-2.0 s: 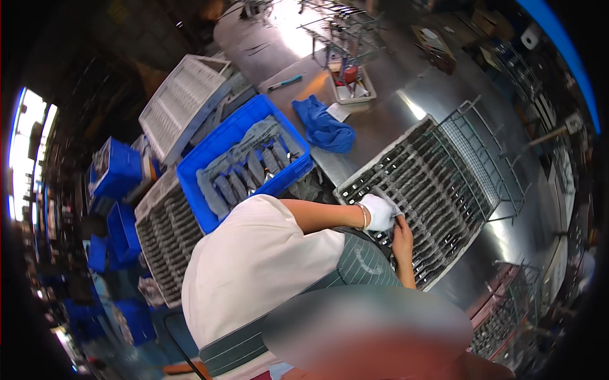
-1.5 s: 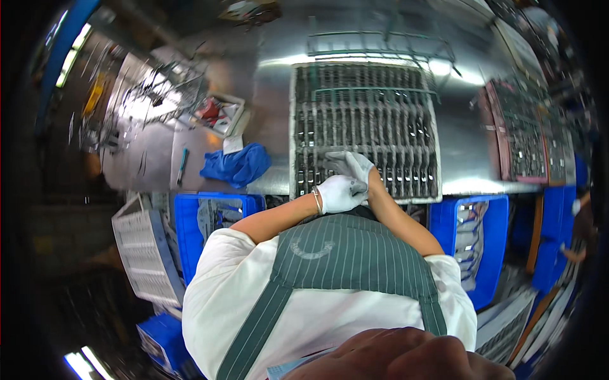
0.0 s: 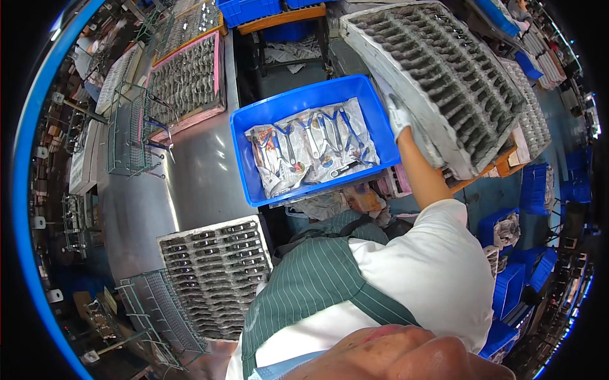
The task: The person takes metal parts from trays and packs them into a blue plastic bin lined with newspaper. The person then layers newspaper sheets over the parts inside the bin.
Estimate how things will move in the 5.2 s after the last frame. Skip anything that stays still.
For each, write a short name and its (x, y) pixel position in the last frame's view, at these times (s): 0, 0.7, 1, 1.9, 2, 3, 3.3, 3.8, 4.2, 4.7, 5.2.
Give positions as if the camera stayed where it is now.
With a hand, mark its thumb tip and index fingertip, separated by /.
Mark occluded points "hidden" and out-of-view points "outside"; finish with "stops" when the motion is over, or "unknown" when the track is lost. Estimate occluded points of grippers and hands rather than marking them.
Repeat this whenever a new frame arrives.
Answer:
gray slotted foam tray: (442, 76) (454, 77) (456, 82) (453, 92) stops
chrome metal handle: hidden hidden hidden hidden hidden (463, 42) (464, 42) (463, 43) (461, 44) (457, 41) (390, 76)
right hand: (390, 99)/(392, 95) (420, 100)/(424, 73) (434, 118)/(429, 97) (468, 51)/(472, 54) (480, 42)/(479, 41) (463, 35)/(448, 31) (465, 37)/(451, 32) (463, 34)/(455, 37) (462, 37)/(449, 33) (463, 40)/(451, 35) (404, 67)/(390, 59)

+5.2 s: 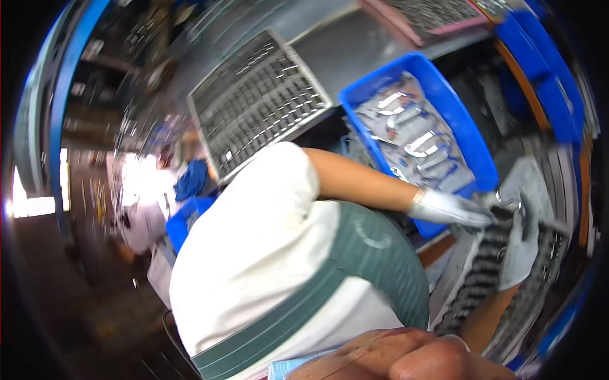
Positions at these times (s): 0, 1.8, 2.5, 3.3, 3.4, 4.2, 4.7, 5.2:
chrome metal handle: (509, 205) (409, 141) (390, 132) hidden hidden hidden hidden hidden
bunch of chrome handles: hidden hidden hidden hidden hidden (539, 268) (532, 280) (538, 266)
left hand: (482, 224)/(486, 222) (419, 149)/(411, 162) (402, 134)/(408, 144) (498, 229)/(513, 215) (477, 226)/(496, 214) (356, 125)/(358, 127) (375, 134)/(375, 136) (358, 134)/(359, 135)
right hand: (520, 219)/(525, 201) (470, 56)/(482, 60) (522, 71)/(533, 75) (487, 230)/(494, 220) (509, 238)/(500, 230) (545, 272)/(536, 284) (537, 287)/(532, 292) (546, 266)/(538, 275)

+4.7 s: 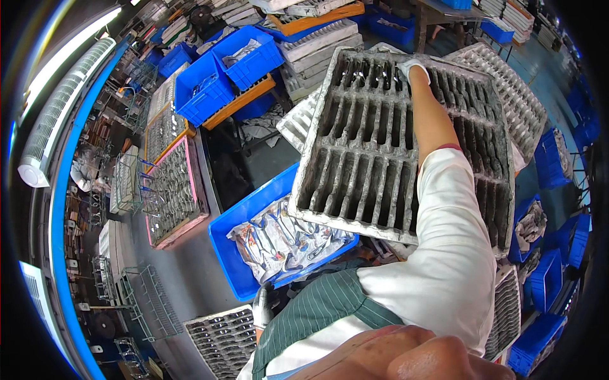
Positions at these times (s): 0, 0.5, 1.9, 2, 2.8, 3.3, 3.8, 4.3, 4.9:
gray slotted foam tray: (411, 141) (411, 141) (411, 141) (411, 141) (411, 141) (399, 149) (405, 149) (413, 139) (413, 135)
bunch of chrome handles: (392, 76) (375, 77) (235, 208) (234, 212) (275, 203) (356, 168) (411, 184) (408, 219) (398, 188)
left hand: (262, 289)/(268, 285) (267, 297)/(271, 293) (253, 203)/(241, 186) (250, 204)/(234, 186) (293, 202)/(295, 175) (317, 221)/(303, 197) (345, 241)/(327, 224) (392, 279)/(404, 262) (385, 276)/(400, 263)
right hand: (396, 66)/(405, 69) (371, 67)/(384, 71) (259, 201)/(249, 194) (256, 195)/(248, 190) (295, 224)/(298, 209) (366, 157)/(349, 159) (432, 177)/(410, 171) (396, 211)/(399, 210) (392, 188)/(397, 183)

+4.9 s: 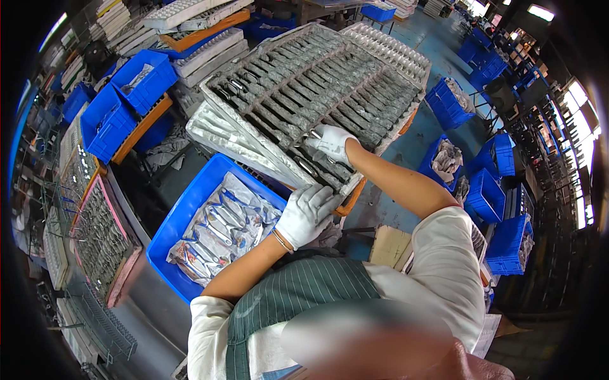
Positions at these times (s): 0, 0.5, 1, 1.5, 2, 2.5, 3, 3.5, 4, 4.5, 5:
bunch of chrome handles: (312, 142) (309, 144) (306, 154) (313, 152) hidden hidden hidden hidden hidden hidden hidden
left hand: (331, 217)/(339, 198) (328, 218)/(339, 198) (328, 220)/(339, 200) (329, 215)/(333, 197) (311, 214)/(305, 191) (228, 240)/(227, 229) (236, 334)/(233, 327) outside outside outside (228, 368)/(225, 362)
right hand: (307, 144)/(310, 141) (307, 149)/(313, 136) (309, 164)/(322, 154) (323, 127)/(330, 123) (281, 169)/(265, 134) (195, 276)/(182, 275) (212, 366)/(193, 365) (257, 365)/(252, 358) (275, 365)/(270, 358) outside/(269, 376) (223, 338)/(225, 329)

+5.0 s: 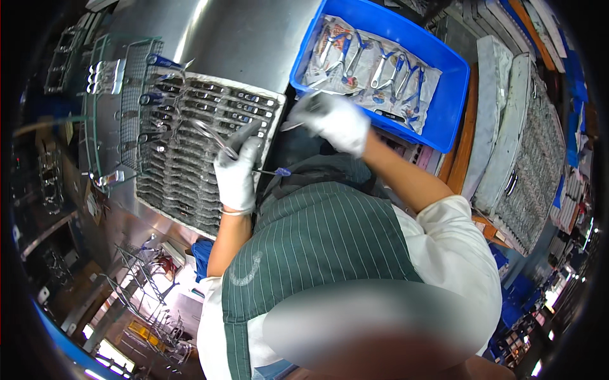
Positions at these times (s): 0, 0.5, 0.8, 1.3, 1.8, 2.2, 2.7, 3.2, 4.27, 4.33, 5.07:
chrome and blue handle: (223, 143) (297, 82) (297, 79) (300, 89) (274, 168) (276, 205) (313, 188) (344, 86) (384, 92) (381, 94) (379, 39)
chrome and blue handle: (297, 123) (432, 72) (433, 80) (427, 88) stops
newspaper sheet: hidden hidden hidden hidden (336, 126) (347, 133) (352, 161) (398, 117) (398, 112) stops
left hand: (253, 141)/(254, 132) (268, 126)/(279, 124) (271, 128)/(281, 125) (279, 133)/(289, 132) (286, 180)/(301, 189) (289, 214)/(305, 215) (324, 190)/(322, 155) (329, 104)/(325, 97) (363, 114)/(362, 111) (365, 117)/(365, 115) (378, 40)/(376, 48)
right hand: (301, 118)/(307, 114) (432, 86)/(429, 80) (426, 93)/(425, 90) (424, 96)/(426, 91) (348, 147)/(346, 143) (350, 160)/(356, 149) (361, 183)/(353, 183) (446, 87)/(437, 77) (384, 125)/(386, 117) (389, 113)/(391, 100) (389, 114)/(391, 117)

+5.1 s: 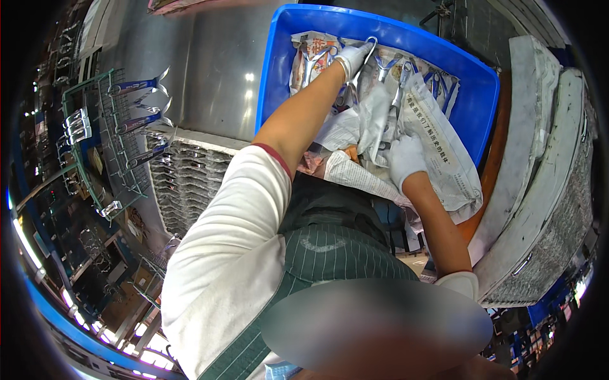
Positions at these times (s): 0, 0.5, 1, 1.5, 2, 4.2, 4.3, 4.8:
chrome and blue handle: (362, 62) (361, 76) hidden hidden hidden hidden hidden hidden
newspaper sheet: (400, 147) (394, 158) (378, 129) (376, 116) (368, 124) (365, 123) (369, 121) (373, 128)
left hand: (373, 44)/(375, 53) (370, 56)/(363, 63) (326, 86)/(329, 72) (313, 43)/(313, 38) (350, 99)/(352, 75) (283, 150)/(288, 142) (294, 130)/(296, 130) (297, 141)/(296, 143)
right hand: (390, 153)/(394, 153) (417, 156)/(410, 155) (426, 95)/(426, 94) (369, 142)/(377, 104) (376, 123)/(380, 95) (392, 99)/(395, 63) (391, 94)/(396, 59) (366, 148)/(358, 128)

